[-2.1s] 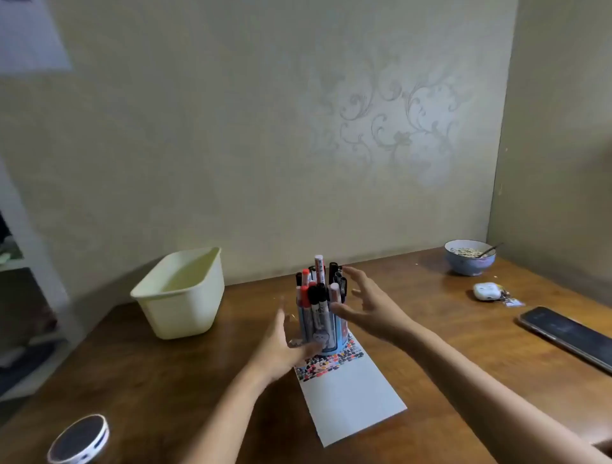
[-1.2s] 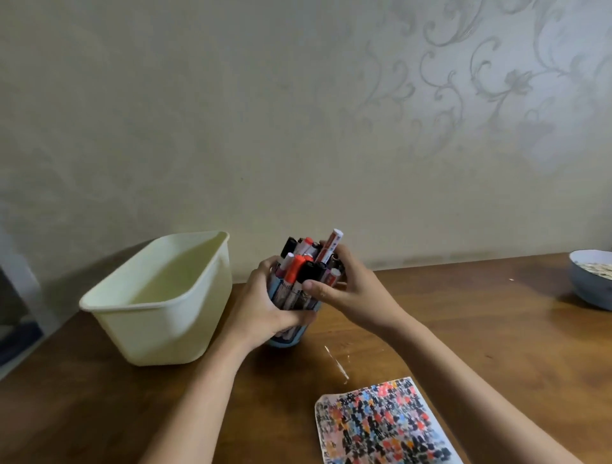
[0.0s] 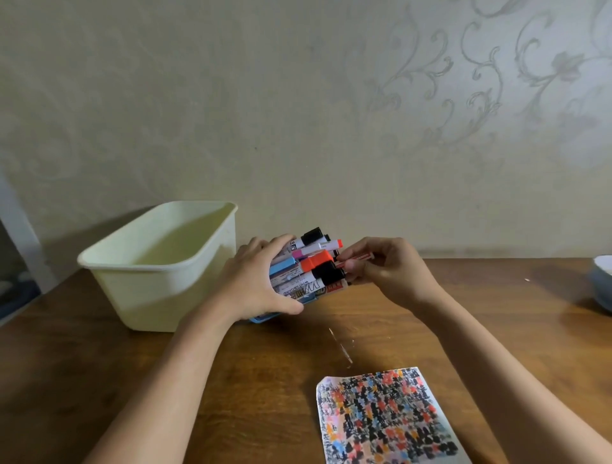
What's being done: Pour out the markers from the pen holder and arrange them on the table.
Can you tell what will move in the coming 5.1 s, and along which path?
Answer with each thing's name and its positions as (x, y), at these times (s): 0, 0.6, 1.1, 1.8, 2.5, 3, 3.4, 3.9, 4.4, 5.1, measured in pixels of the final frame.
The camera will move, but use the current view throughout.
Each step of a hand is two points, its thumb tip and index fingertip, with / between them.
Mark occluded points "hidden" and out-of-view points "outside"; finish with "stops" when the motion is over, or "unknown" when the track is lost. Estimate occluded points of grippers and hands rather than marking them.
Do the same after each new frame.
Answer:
red-capped whiteboard marker: (349, 262) (383, 280) (353, 312) (361, 317) (361, 317) (361, 317) (361, 317) (361, 317) (362, 350) (363, 346)
black-capped whiteboard marker: hidden hidden hidden hidden (335, 288) (369, 267) (398, 273) (367, 310) (361, 330) (379, 339)
black-capped whiteboard marker: hidden hidden hidden hidden (340, 276) (374, 255) (404, 262) (361, 297) (347, 309) (344, 316)
red-capped whiteboard marker: (298, 269) (296, 263) (302, 268) (306, 272) (310, 274) (301, 264) (308, 276) (310, 278) stops
right hand: (348, 267)/(343, 264) (403, 269)/(400, 271) (370, 313)/(366, 307) (322, 287)/(334, 256) (336, 271)/(344, 269) (390, 256)/(390, 253) (419, 266)/(420, 265) (370, 291)/(374, 286) (351, 307)/(351, 293) (348, 300)/(351, 300)

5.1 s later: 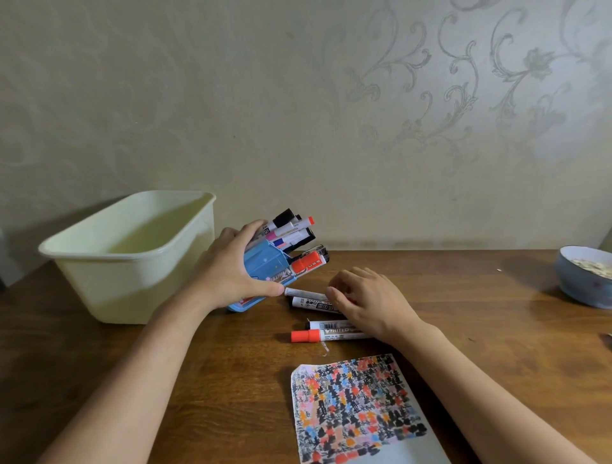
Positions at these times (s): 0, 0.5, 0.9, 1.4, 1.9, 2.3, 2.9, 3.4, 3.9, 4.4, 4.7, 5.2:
bunch of thin pens and a marker: hidden hidden (323, 267) (329, 255) (328, 269) (337, 258) (349, 266) (346, 281) (343, 283) (339, 288) (338, 291) (332, 293)
red-capped whiteboard marker: (289, 271) (292, 283) (291, 278) (287, 273) (291, 274) (289, 272) stops
left hand: (285, 290)/(263, 219) (285, 301)/(277, 223) (286, 299)/(276, 222) (282, 294)/(265, 221) (287, 295)/(272, 221) (284, 291)/(265, 220) stops
right hand: (326, 289)/(330, 290) (312, 271)/(318, 240) (310, 273)/(318, 258) (330, 250)/(328, 247) (320, 254)/(316, 260) (338, 242)/(331, 250) (376, 241)/(370, 255) (365, 260)/(364, 270) (367, 261)/(368, 264) (369, 259)/(375, 260) (367, 265)/(357, 266) (351, 274)/(350, 271)

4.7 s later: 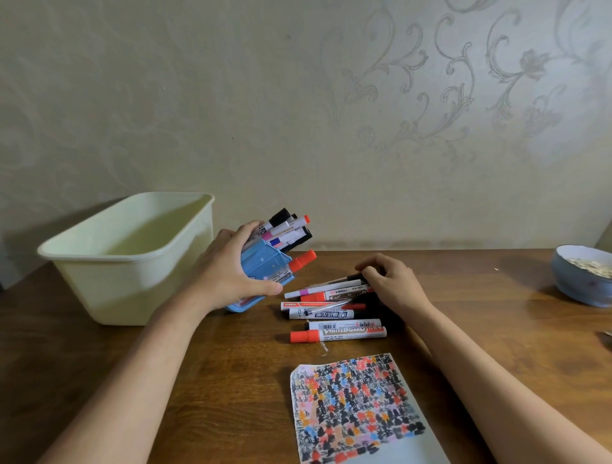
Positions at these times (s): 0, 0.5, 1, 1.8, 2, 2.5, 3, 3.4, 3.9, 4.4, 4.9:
red-capped whiteboard marker: (288, 269) (286, 269) (284, 269) (286, 270) (287, 270) (294, 277) (345, 248) (349, 273) (344, 279) (341, 278) (337, 276)
thin pen refill: hidden hidden hidden hidden hidden hidden (298, 269) (301, 269) (302, 272) (305, 278) (333, 274)
pair of black-capped markers: hidden hidden hidden hidden hidden hidden (297, 242) (298, 243) (301, 245) (306, 252) (299, 245)
bunch of assorted markers: hidden hidden hidden hidden hidden hidden (280, 229) (281, 229) (284, 233) (290, 238) (280, 232)
left hand: (283, 289)/(261, 220) (284, 289)/(261, 219) (284, 290)/(261, 220) (284, 291)/(262, 221) (284, 291)/(262, 220) (286, 297)/(272, 223) (281, 292)/(263, 221) (282, 292)/(263, 221) (284, 295)/(266, 221) (286, 299)/(275, 223) (282, 294)/(266, 219)
right hand: (365, 265)/(356, 266) (349, 274)/(349, 271) (354, 282)/(358, 277) (341, 283)/(340, 281) (333, 278)/(330, 270) (296, 277)/(296, 263) (362, 241)/(361, 237) (362, 273)/(361, 266) (362, 278)/(355, 271) (309, 280)/(303, 272) (363, 264)/(358, 264)

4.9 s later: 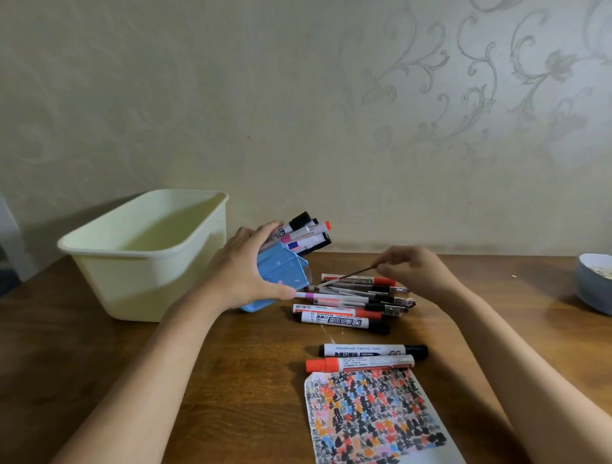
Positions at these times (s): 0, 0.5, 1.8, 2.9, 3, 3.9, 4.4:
pair of black-capped markers: (314, 246) (321, 254) (336, 253) (345, 254) (347, 249) (349, 261) (345, 263)
bunch of assorted markers: (295, 232) (304, 240) (310, 247) (306, 244) (300, 239) (290, 229) (291, 229)
left hand: (297, 295)/(281, 219) (296, 304)/(290, 227) (297, 311)/(300, 231) (298, 309)/(297, 228) (295, 305)/(291, 225) (291, 293)/(280, 222) (291, 294)/(280, 222)
right hand: (378, 267)/(372, 267) (325, 274)/(329, 220) (333, 253)/(332, 240) (344, 247)/(336, 239) (352, 243)/(344, 236) (360, 257)/(350, 252) (355, 264)/(346, 255)

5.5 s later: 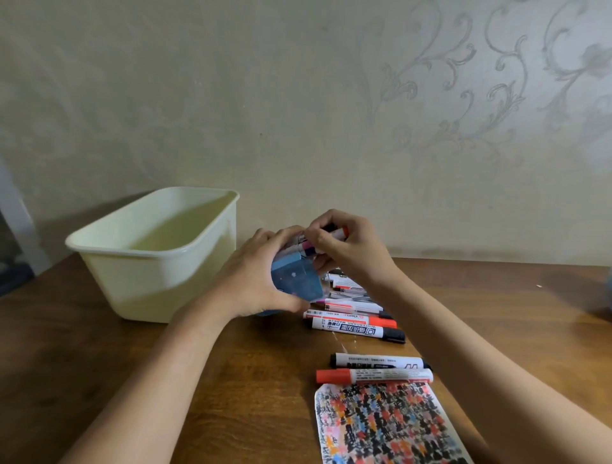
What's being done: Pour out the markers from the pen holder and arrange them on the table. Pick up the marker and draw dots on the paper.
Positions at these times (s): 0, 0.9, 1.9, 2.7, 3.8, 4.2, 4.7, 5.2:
blue pen holder: (288, 279) (282, 269) (280, 268) (280, 268) (279, 265) (272, 266) stops
red-capped whiteboard marker: (374, 376) (374, 376) (374, 376) (374, 376) (374, 376) (374, 376) (364, 376) (355, 377)
bunch of assorted markers: (308, 242) (354, 222) (358, 274) (361, 278) (369, 286) stops
left hand: (311, 309)/(304, 228) (305, 297)/(292, 224) (301, 292)/(286, 223) (301, 292)/(287, 222) (302, 271)/(261, 225) (291, 269)/(252, 207) unknown
right hand: (309, 230)/(310, 235) (377, 202)/(379, 209) (372, 256)/(373, 259) (379, 263)/(382, 268) (381, 291)/(370, 275) (402, 368)/(390, 338) unknown

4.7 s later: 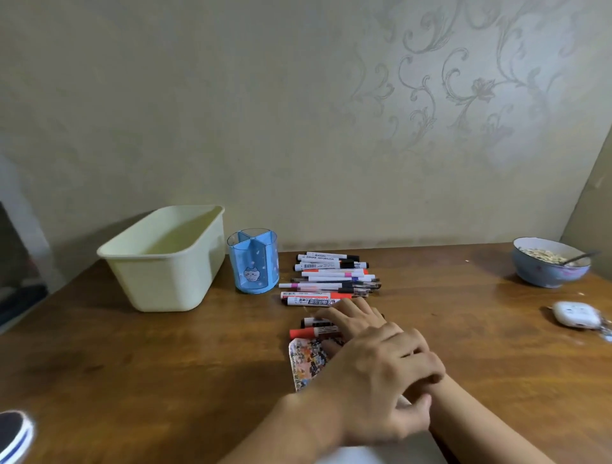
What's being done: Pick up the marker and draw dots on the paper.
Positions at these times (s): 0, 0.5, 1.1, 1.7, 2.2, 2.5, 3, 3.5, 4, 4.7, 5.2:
red-capped whiteboard marker: (324, 331) (318, 332) (350, 307) (349, 341) (343, 359) (337, 359) (337, 363) (380, 316) (390, 314) (347, 340) (347, 349)

